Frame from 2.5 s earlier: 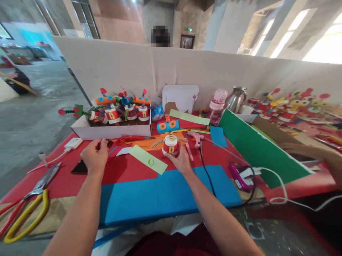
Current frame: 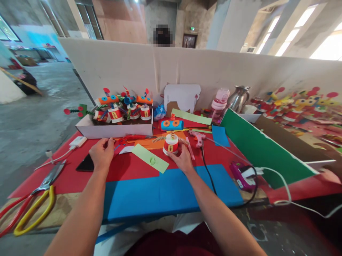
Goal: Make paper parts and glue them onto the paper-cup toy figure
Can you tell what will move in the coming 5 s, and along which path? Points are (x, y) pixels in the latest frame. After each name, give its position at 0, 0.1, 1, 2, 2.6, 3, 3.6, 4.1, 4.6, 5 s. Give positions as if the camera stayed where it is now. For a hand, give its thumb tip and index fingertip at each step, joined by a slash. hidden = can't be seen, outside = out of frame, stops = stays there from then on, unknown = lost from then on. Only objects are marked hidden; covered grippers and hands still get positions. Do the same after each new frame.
paper-cup toy figure with blue head: (172, 139) (171, 139) (171, 138) (163, 126) (155, 127) (154, 126) (154, 126) (155, 126) (156, 126) (152, 126)
right hand: (167, 152)/(175, 142) (167, 152)/(175, 142) (168, 152)/(174, 141) (161, 139)/(166, 131) (153, 138)/(157, 131) (153, 138)/(158, 132) (153, 139)/(159, 132) (154, 140)/(161, 132) (152, 137)/(158, 131) (153, 138)/(158, 130)

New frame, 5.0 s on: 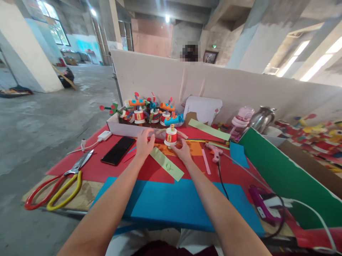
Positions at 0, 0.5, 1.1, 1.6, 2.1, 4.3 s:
left hand: (154, 134)/(155, 131) (164, 132)/(167, 130) (174, 135)/(175, 135) (178, 134)/(179, 134) (166, 145)/(171, 147) unknown

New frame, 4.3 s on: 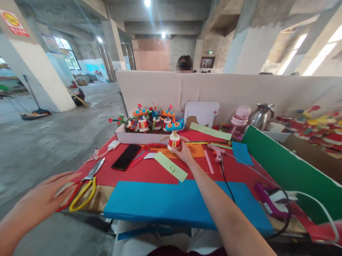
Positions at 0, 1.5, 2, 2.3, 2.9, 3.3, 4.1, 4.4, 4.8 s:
small green paper curl: (173, 169) (173, 169) (173, 169) (173, 169) (173, 169) (173, 169) (172, 168) (176, 162) (179, 157)
red paper piece: (139, 159) (139, 159) (139, 159) (139, 159) (139, 158) (140, 157) (155, 167) stops
right hand: (171, 149)/(175, 141) (170, 146)/(174, 140) (170, 146)/(175, 139) (177, 149)/(181, 144) (181, 159)/(179, 164) (180, 162)/(179, 166) (168, 173)/(167, 162) (181, 159)/(178, 161) (177, 157)/(176, 158)

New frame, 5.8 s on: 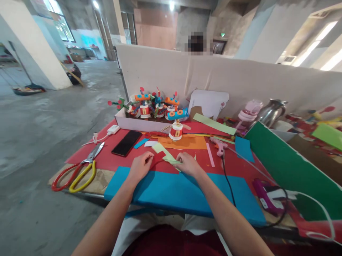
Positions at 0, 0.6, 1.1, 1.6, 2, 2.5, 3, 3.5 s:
light green paper strip: (168, 156) (167, 165) (180, 153) (193, 146) stops
left hand: (152, 158)/(154, 158) (152, 156)/(154, 157) (152, 153)/(153, 150) (145, 136)/(144, 135) (147, 136)/(147, 132) (152, 150)/(150, 148) (160, 162)/(162, 158) (160, 152)/(161, 146)
right hand: (174, 165)/(176, 163) (177, 162)/(174, 154) (189, 156)/(188, 152) (160, 170)/(157, 162) (170, 160)/(168, 156) (169, 163)/(167, 160) (172, 163)/(168, 162) (171, 159)/(168, 156)

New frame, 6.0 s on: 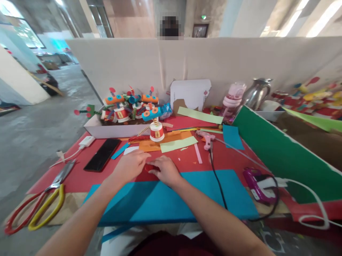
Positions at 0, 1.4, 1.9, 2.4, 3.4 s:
pale pink pen: hidden hidden hidden (154, 143) (130, 156)
left hand: (143, 158)/(150, 157) (216, 153)/(214, 157) (221, 157)/(217, 158) (161, 145)/(159, 140) (135, 152)/(136, 157)

